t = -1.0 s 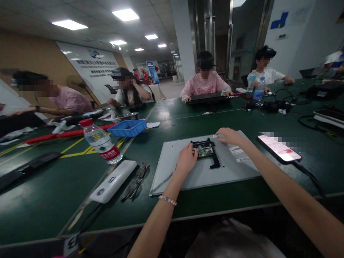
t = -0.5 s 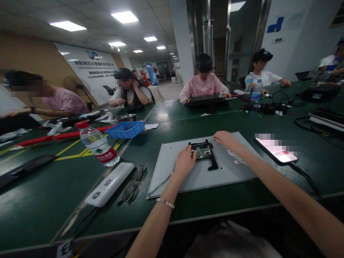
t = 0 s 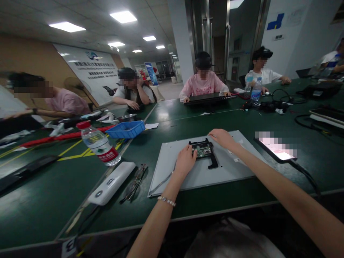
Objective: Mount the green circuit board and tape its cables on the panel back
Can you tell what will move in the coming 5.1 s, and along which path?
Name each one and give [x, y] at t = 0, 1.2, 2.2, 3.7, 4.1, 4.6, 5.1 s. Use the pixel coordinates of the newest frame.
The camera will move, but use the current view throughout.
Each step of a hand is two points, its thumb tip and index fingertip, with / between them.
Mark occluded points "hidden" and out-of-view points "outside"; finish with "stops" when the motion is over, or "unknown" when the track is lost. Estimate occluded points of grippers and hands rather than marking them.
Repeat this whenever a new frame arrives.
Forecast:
grey cable bundle: [166, 179] [166, 179] [166, 179] hidden [181, 154] [180, 157] [176, 164]
left hand: [196, 150]/[193, 146] [196, 151]/[193, 145] [191, 148]/[189, 142] [185, 146]/[184, 150] [180, 145]/[181, 144] [184, 151]/[185, 151] [185, 147]/[186, 149]
right hand: [210, 136]/[209, 136] [203, 142]/[203, 143] [202, 142]/[201, 142] [213, 140]/[211, 138] stops

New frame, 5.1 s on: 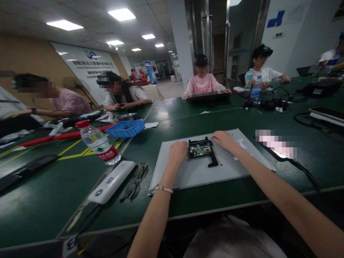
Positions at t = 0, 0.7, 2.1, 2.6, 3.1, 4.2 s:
grey cable bundle: [176, 162] [168, 174] stops
left hand: [185, 146]/[185, 148] [201, 151]/[193, 148] [200, 150]/[193, 144] [200, 151]/[192, 145] [200, 151]/[192, 143] [198, 147]/[192, 140]
right hand: [214, 138]/[213, 139] [209, 135]/[205, 135] [203, 140]/[202, 141] [204, 139]/[201, 140] [204, 139]/[202, 140] [235, 135]/[234, 130]

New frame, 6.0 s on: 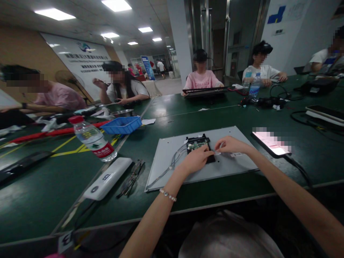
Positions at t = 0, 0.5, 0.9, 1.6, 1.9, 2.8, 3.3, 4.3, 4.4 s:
white tape strip: [216, 153] [215, 151] [213, 151] [220, 138] [223, 139] stops
left hand: [207, 156]/[215, 155] [208, 156]/[215, 152] [202, 149]/[207, 144] [183, 141]/[185, 138] [192, 142]/[189, 144] [194, 146]/[190, 143] [192, 143]/[187, 139] [187, 144]/[189, 142] [188, 144]/[189, 142]
right hand: [218, 151]/[216, 152] [220, 147]/[219, 149] [215, 142]/[213, 143] [228, 135]/[225, 134] [233, 135]/[231, 135] [200, 138]/[199, 140] [213, 133]/[210, 134] [214, 136]/[213, 136] [215, 136]/[213, 136]

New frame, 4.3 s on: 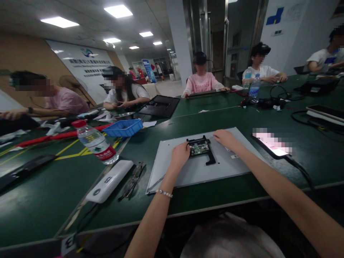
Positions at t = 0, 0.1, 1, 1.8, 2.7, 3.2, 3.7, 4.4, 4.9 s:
left hand: [188, 146]/[189, 144] [188, 145]/[190, 144] [195, 147]/[189, 142] [195, 148]/[189, 143] [195, 149]/[189, 143] [195, 148]/[188, 142] [191, 145]/[189, 139] [191, 139]/[193, 140] [185, 135]/[188, 135]
right hand: [215, 137]/[213, 137] [215, 137]/[214, 137] [215, 134]/[212, 134] [195, 138]/[192, 139] [193, 140]/[191, 141] [193, 139]/[190, 140] [213, 134]/[210, 133] [227, 139]/[226, 137] [232, 143]/[228, 140]

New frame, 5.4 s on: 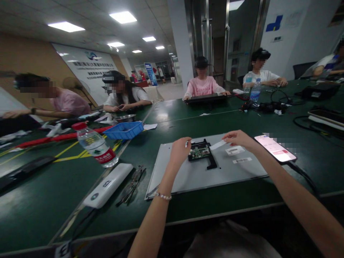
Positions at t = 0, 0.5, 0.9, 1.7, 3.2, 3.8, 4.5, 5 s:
white tape strip: [218, 145] [212, 156] [215, 158] [215, 158] [212, 138] [225, 146] stops
left hand: [189, 142]/[192, 140] [204, 151]/[210, 148] [209, 161]/[217, 158] [209, 162]/[216, 160] [189, 150]/[188, 150] [192, 153]/[189, 149] [192, 153]/[190, 148] [195, 155]/[190, 148]
right hand: [224, 141]/[222, 140] [220, 153]/[217, 153] [218, 156]/[214, 155] [218, 158]/[214, 156] [209, 140]/[205, 138] [195, 142]/[193, 143] [193, 145]/[190, 146] [192, 144]/[190, 146]

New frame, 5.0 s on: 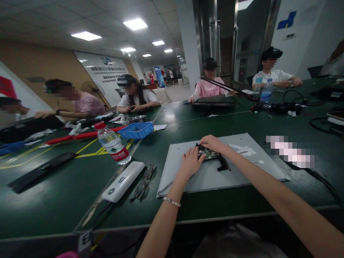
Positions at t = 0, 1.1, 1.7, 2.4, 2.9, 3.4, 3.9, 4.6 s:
white tape strip: [236, 147] [236, 147] [236, 147] [236, 147] [236, 147] [236, 147] [236, 147] [229, 141]
right hand: [202, 144]/[199, 146] [204, 140]/[202, 142] [213, 142]/[210, 143] [211, 143]/[211, 143] [212, 142]/[209, 143] [220, 138]/[216, 138] [243, 144]/[245, 142] [237, 140]/[235, 140]

